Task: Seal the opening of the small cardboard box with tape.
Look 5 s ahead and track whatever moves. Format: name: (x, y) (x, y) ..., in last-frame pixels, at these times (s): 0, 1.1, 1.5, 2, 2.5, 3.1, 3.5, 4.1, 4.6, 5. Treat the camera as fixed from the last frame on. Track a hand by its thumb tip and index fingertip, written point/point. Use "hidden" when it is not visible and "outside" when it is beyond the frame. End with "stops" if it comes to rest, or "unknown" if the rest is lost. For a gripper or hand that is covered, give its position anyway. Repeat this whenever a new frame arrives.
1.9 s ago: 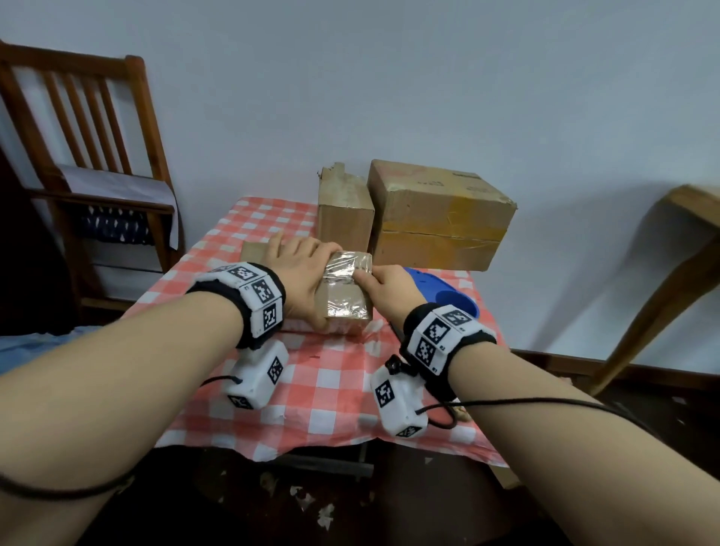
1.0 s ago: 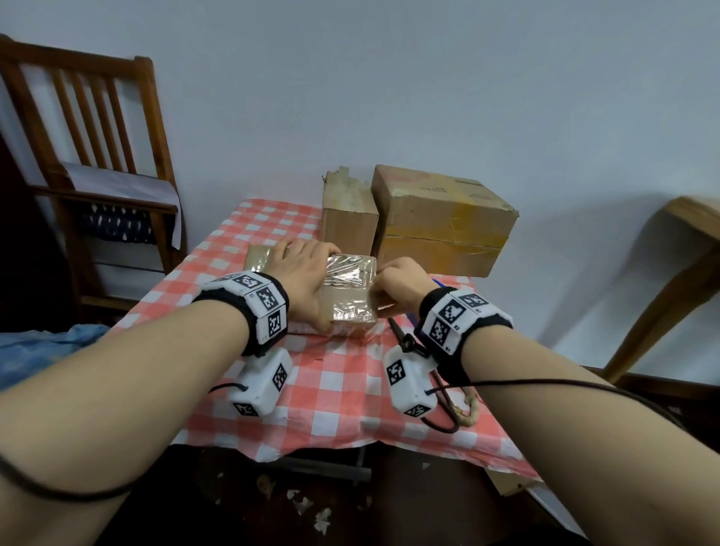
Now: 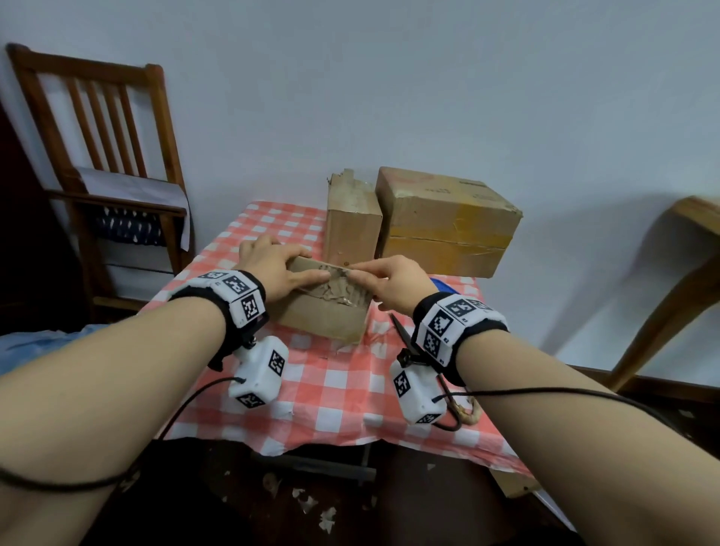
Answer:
small cardboard box: (319, 299) (317, 294) (315, 300) (314, 300) (314, 301) (314, 302) (313, 299) (336, 285) (332, 289) (330, 263)
left hand: (328, 270)/(311, 258) (309, 254)/(310, 249) (343, 321)/(321, 268) (340, 318)/(332, 271) (342, 323)/(344, 288) (342, 318)/(343, 290) (326, 280)/(301, 272) (317, 282)/(305, 216) (347, 280)/(311, 232) (330, 264)/(301, 211)
right hand: (347, 271)/(345, 267) (362, 277)/(353, 294) (374, 295)/(365, 302) (340, 288)/(348, 297) (352, 283)/(356, 302) (350, 288)/(354, 303) (347, 289)/(344, 295) (370, 288)/(361, 269) (349, 248)/(355, 259) (355, 299)/(358, 253)

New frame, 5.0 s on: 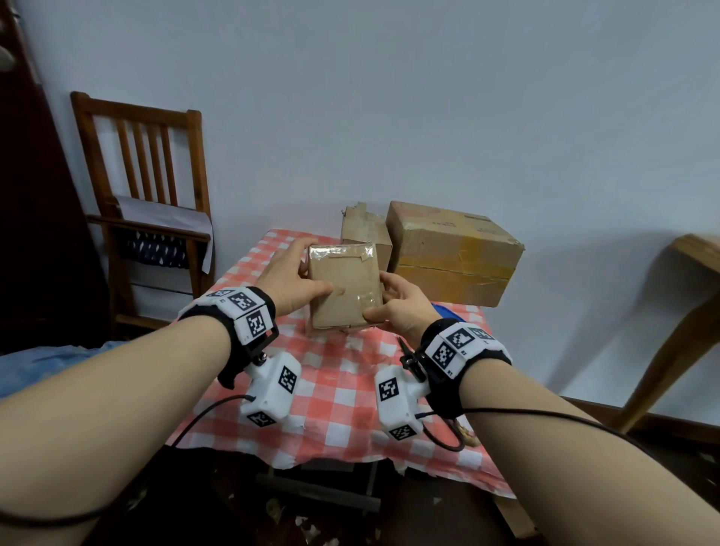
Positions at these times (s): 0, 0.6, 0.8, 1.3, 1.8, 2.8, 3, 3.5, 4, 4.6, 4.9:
small cardboard box: (344, 287) (350, 319) (349, 320) (326, 301) (326, 295) (324, 313) (321, 313) (318, 312) (382, 344) stops
blue tape dispenser: (448, 314) (448, 314) (448, 314) (448, 314) (448, 314) (448, 314) (448, 314) (448, 314) (445, 333) (459, 320) (458, 322)
left hand: (345, 288)/(320, 240) (343, 299)/(344, 284) (338, 328)/(350, 312) (308, 298)/(295, 283) (328, 273)/(325, 268) (338, 292)/(339, 268) (336, 293)/(338, 270) (331, 299)/(332, 274) (394, 293)/(389, 279) (397, 270)/(401, 283) (424, 285)/(414, 302)
right hand: (367, 321)/(369, 279) (373, 278)/(371, 286) (351, 286)/(380, 300) (363, 323)/(378, 297) (362, 267)/(368, 290) (362, 305)/(357, 303) (369, 318)/(357, 302) (368, 320)/(353, 311) (439, 349)/(450, 347) (449, 310)/(460, 320) (453, 315)/(454, 323)

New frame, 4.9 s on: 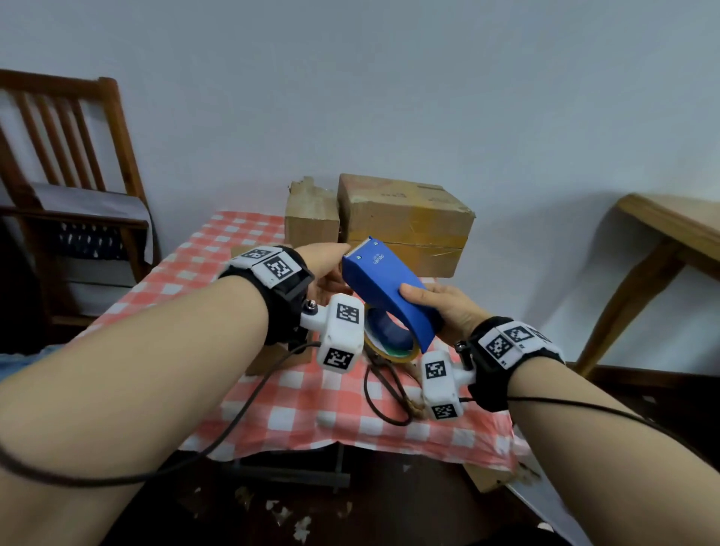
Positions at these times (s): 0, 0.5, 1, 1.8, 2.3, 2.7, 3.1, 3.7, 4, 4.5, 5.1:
small cardboard box: (268, 349) (268, 349) (268, 349) (268, 349) (226, 307) (233, 273) (246, 305) (276, 300) stops
blue tape dispenser: (391, 296) (386, 302) (413, 317) (397, 338) stops
strip of clear tape: hidden hidden (353, 264) (289, 227) (246, 202) (252, 200) (259, 197) (270, 194) (288, 210) (287, 238) (291, 237)
left hand: (363, 260)/(354, 278) (343, 264)/(335, 276) (350, 238)/(349, 248) (288, 234)/(304, 185) (256, 258)/(245, 207) (170, 128)/(199, 138) (184, 151)/(216, 167) (245, 153)/(275, 179) (234, 205)/(224, 172) (257, 226)/(268, 229) (267, 229)/(292, 235)
right hand: (393, 289)/(395, 298) (389, 278)/(390, 301) (399, 288)/(415, 309) (326, 315)/(348, 268) (236, 334)/(319, 263) (249, 250)/(295, 162) (257, 249)/(281, 210) (289, 203)/(296, 205) (314, 210)/(322, 211) (300, 234)/(306, 232) (301, 238)/(308, 237)

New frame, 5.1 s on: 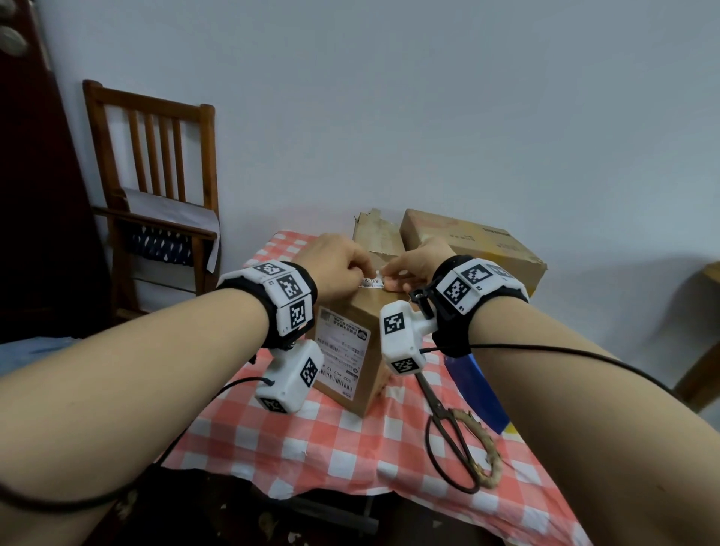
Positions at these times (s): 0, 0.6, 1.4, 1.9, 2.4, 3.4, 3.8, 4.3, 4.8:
small cardboard box: (353, 341) (353, 342) (358, 341) (359, 345) (360, 345) (357, 348) (359, 339) (361, 347) (354, 316)
left hand: (356, 267)/(378, 275) (361, 282)/(378, 283) (361, 284)/(377, 284) (357, 290)/(376, 272) (353, 297)/(372, 276) (385, 281)/(375, 278) (352, 271)/(344, 286) (384, 275)/(382, 271) (361, 255)/(329, 251)
right hand: (384, 278)/(390, 278) (389, 273)/(396, 274) (414, 268)/(421, 264) (353, 342)/(374, 278) (359, 341)/(382, 286) (356, 335)/(379, 288) (358, 341)/(385, 269) (356, 348)/(384, 288) (364, 306)/(390, 293)

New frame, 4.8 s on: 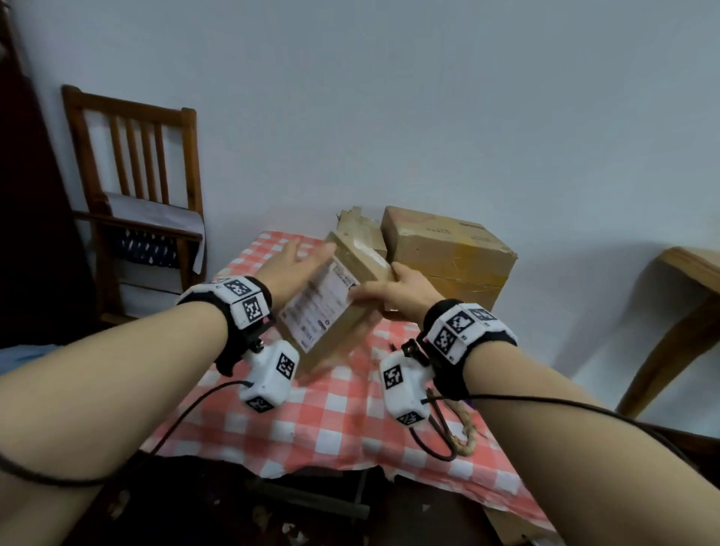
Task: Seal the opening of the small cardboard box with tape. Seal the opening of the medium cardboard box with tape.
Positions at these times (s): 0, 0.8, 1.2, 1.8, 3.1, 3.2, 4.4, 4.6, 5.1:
small cardboard box: (334, 302) (281, 263) (303, 230) (296, 241) stops
medium cardboard box with torn flaps: (362, 231) (362, 231) (362, 231) (349, 244) (321, 314) (325, 322) (326, 316) (311, 313) (318, 327)
black metal scissors: (441, 423) (441, 423) (441, 423) (441, 423) (441, 423) (441, 423) (419, 393) (419, 393) (417, 342)
left hand: (339, 245)/(311, 244) (267, 264)/(269, 260) (291, 236)/(271, 219) (286, 251)/(283, 234) (269, 282)/(273, 287) (259, 286)/(268, 293) (307, 320)/(276, 268) (320, 319)/(265, 270) (321, 331)/(278, 302)
right hand: (343, 292)/(369, 282) (283, 287)/(283, 289) (321, 233)/(337, 222) (334, 249)/(369, 245) (373, 321)/(368, 280) (380, 314)/(362, 285) (434, 404)/(448, 399) (423, 417)/(425, 395) (416, 350)/(433, 361)

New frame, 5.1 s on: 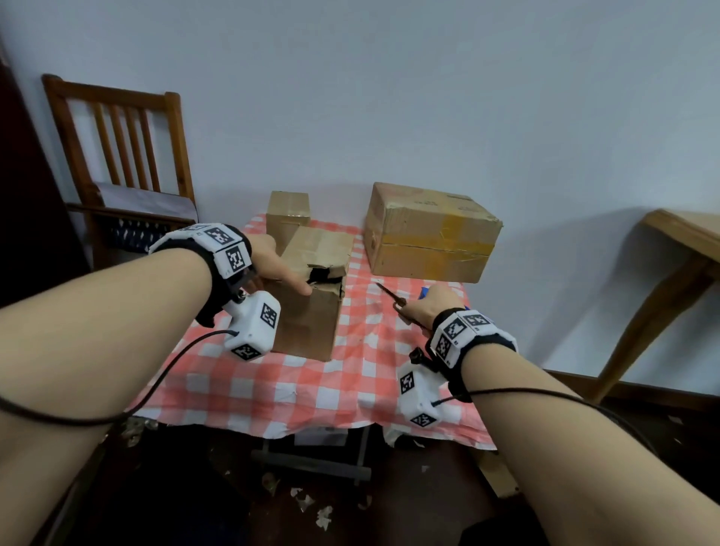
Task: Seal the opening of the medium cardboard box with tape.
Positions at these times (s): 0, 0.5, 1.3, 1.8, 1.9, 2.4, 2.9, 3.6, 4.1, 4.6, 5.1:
medium cardboard box with torn flaps: (308, 292) (322, 300) stops
black metal scissors: (405, 306) (380, 263) (404, 279) (416, 280) (410, 277) (387, 288) (397, 283) (405, 282) (405, 278) (406, 262) (390, 338)
left hand: (312, 296)/(271, 273) (319, 316)/(296, 302) (338, 312)/(316, 253) (338, 314)/(320, 240) (337, 313)/(318, 241) (337, 314)/(320, 243) (337, 314)/(330, 243) (335, 312)/(338, 243) (335, 311)/(337, 243) (335, 312)/(335, 243) (334, 314)/(325, 242)
right hand: (404, 312)/(419, 320) (395, 276)/(408, 274) (416, 292)/(423, 297) (429, 289)/(439, 287) (426, 285)/(438, 283) (393, 306)/(398, 309) (406, 296)/(411, 294) (413, 293)/(422, 300) (413, 288)/(421, 294) (405, 279)/(414, 286) (394, 332)/(397, 331)

